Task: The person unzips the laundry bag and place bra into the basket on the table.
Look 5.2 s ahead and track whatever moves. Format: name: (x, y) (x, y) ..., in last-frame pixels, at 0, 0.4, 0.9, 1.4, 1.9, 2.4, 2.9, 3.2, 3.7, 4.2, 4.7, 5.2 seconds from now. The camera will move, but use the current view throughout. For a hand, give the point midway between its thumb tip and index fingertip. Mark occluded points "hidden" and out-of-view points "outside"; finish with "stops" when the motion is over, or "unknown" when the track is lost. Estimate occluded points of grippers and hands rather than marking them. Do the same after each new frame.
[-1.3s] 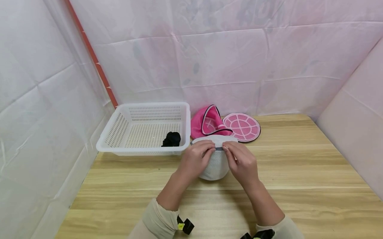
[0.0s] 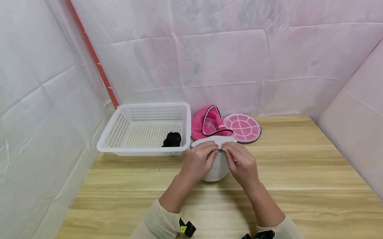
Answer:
left hand: (225, 151) (222, 149) (227, 151) (226, 151) (224, 150) (226, 152) (220, 156) (221, 157) (222, 158) (218, 144) (224, 164) (231, 168)
right hand: (229, 149) (233, 147) (229, 149) (230, 148) (236, 145) (239, 144) (242, 143) (235, 150) (234, 153) (247, 140) (253, 141) (239, 146)

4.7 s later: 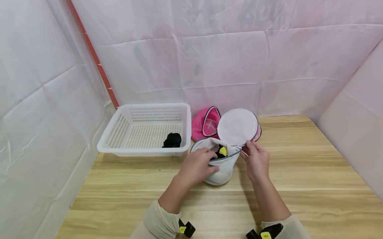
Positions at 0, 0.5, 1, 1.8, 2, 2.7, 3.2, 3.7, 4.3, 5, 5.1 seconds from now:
black fabric garment: (215, 155) (215, 155) (214, 161) (217, 164) (216, 168) (215, 168) (214, 162) (211, 145) (177, 124) (159, 138) (159, 138)
left hand: (224, 165) (231, 169) (224, 163) (228, 171) (223, 175) (223, 174) (222, 166) (224, 149) (187, 125) (166, 142) (168, 143)
right hand: (253, 142) (240, 147) stops

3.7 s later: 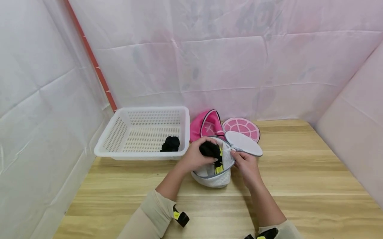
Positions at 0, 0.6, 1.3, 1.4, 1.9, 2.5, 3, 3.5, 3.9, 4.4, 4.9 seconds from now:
black fabric garment: (209, 149) (175, 128) (157, 142) stops
yellow and black garment: (219, 163) (219, 163) (219, 163) (219, 163) (219, 163) (219, 163) (221, 161) (222, 160) (218, 154) (212, 153) (218, 146)
left hand: (223, 153) (186, 128) (164, 145) (166, 146) (167, 143) (194, 136) (229, 166) (231, 165) (233, 165) (232, 162) (231, 148)

